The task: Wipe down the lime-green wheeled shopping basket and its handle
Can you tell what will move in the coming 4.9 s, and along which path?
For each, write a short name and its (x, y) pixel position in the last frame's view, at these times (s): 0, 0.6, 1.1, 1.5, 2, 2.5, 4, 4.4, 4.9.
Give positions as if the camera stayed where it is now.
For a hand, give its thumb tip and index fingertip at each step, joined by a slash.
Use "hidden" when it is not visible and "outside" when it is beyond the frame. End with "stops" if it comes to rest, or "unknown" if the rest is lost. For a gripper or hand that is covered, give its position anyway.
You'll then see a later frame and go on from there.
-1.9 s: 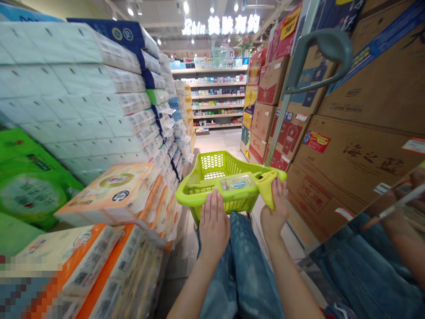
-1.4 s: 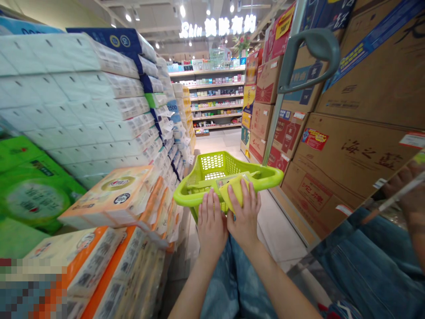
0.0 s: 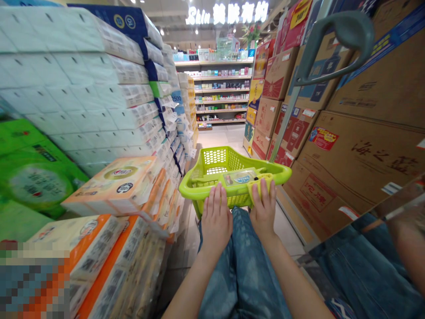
yellow cleaning cloth: (260, 186) (247, 187) (241, 189) (272, 186) (250, 186) (242, 188) (251, 186) (265, 185) (238, 192)
right hand: (259, 201)/(255, 186) (250, 204)/(242, 188) (240, 207)/(235, 189) (269, 203)/(274, 181) (251, 204)/(244, 188) (242, 207)/(237, 188) (250, 206)/(245, 183) (267, 203)/(263, 180) (237, 210)/(227, 191)

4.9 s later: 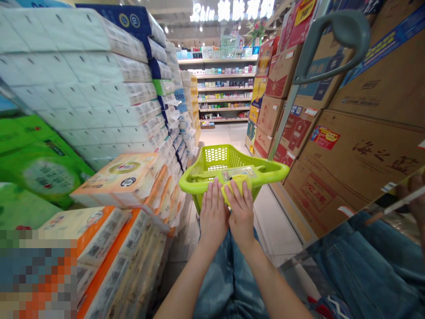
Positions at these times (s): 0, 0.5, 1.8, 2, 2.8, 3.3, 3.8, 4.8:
yellow cleaning cloth: (235, 187) (259, 184) (262, 184) (245, 183) (237, 183) (235, 184) (266, 179) (240, 180)
right hand: (234, 205)/(224, 186) (259, 203)/(257, 177) (263, 199)/(261, 175) (247, 203)/(240, 180) (239, 202)/(227, 184) (236, 202)/(226, 182) (264, 196)/(265, 171) (241, 198)/(230, 181)

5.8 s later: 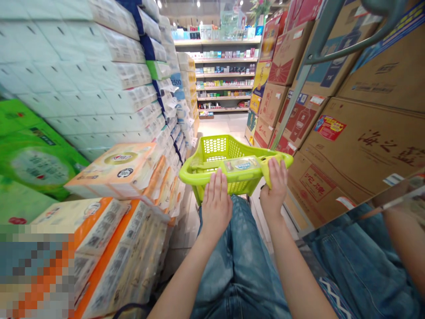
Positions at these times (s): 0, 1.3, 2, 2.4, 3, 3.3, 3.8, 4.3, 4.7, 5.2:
yellow cleaning cloth: (271, 167) (253, 170) (275, 167) (246, 171) (259, 170) (242, 172) (256, 170) (271, 168) (246, 172) (282, 165)
right hand: (270, 185)/(269, 161) (252, 190)/(246, 165) (274, 186)/(275, 159) (246, 190)/(235, 171) (256, 190)/(256, 166) (243, 191)/(232, 177) (255, 189)/(254, 165) (272, 185)/(272, 163) (248, 192)/(241, 168) (281, 183)/(283, 156)

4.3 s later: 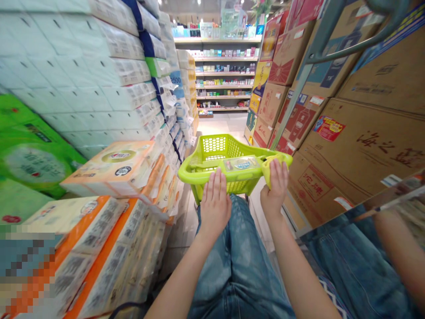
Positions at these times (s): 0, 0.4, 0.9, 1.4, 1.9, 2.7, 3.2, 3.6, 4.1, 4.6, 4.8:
lime-green wheeled shopping basket: (227, 163) (227, 163) (228, 163) (227, 163) (228, 165) (215, 154) (216, 161) (213, 164) (216, 165) (216, 167) (212, 168)
yellow cleaning cloth: (271, 167) (246, 171) (281, 164) (256, 166) (273, 163) (217, 161) (253, 172) (256, 178) (254, 182) (255, 184) (245, 197)
left hand: (225, 195)/(223, 173) (226, 195)/(222, 174) (227, 195)/(224, 173) (225, 194)/(223, 173) (220, 193)/(220, 172) (212, 158)/(217, 152) (209, 179)/(218, 164) (208, 187)/(218, 170) (211, 184)/(216, 172) (212, 187)/(217, 175) (209, 189)/(216, 176)
right hand: (271, 185)/(272, 162) (247, 191)/(241, 167) (280, 182)/(282, 156) (263, 181)/(253, 159) (281, 171)/(264, 158) (223, 171)/(216, 154) (253, 177)/(241, 166) (254, 181)/(246, 171) (253, 184)/(247, 174) (257, 189)/(248, 176) (254, 202)/(238, 184)

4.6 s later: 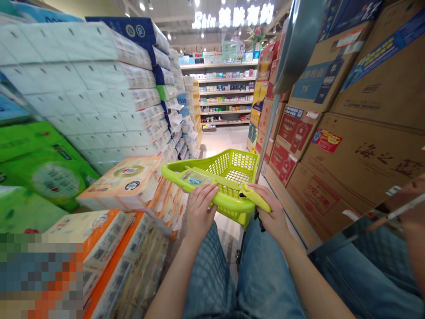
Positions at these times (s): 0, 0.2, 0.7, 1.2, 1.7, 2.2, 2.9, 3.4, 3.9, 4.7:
lime-green wheeled shopping basket: (218, 182) (214, 182) (211, 183) (212, 182) (209, 183) (209, 181) (209, 183) (210, 183) (210, 184) (211, 180)
yellow cleaning cloth: (255, 198) (245, 210) (226, 210) (225, 208) (245, 211) (221, 201) (235, 210) (229, 217) (247, 205) (223, 202)
right hand: (257, 202)/(248, 190) (254, 215)/(238, 198) (236, 218)/(216, 202) (237, 219)/(217, 201) (255, 218)/(239, 199) (220, 213)/(204, 199) (242, 220)/(224, 200) (238, 228)/(219, 213) (251, 216)/(247, 192) (225, 219)/(211, 201)

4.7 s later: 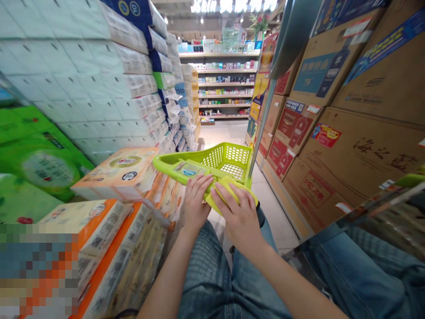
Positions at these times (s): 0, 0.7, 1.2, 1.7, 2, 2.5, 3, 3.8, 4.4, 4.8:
yellow cleaning cloth: (222, 192) (234, 196) (231, 197) (230, 191) (229, 194) (238, 196) (240, 199) (234, 197) (223, 190) (247, 197)
right hand: (225, 209)/(211, 191) (234, 214)/(222, 191) (234, 213)/(216, 195) (227, 207)/(214, 187) (225, 210)/(211, 192) (233, 210)/(221, 190) (241, 213)/(227, 196) (233, 214)/(217, 196) (217, 205)/(206, 187) (252, 210)/(242, 188)

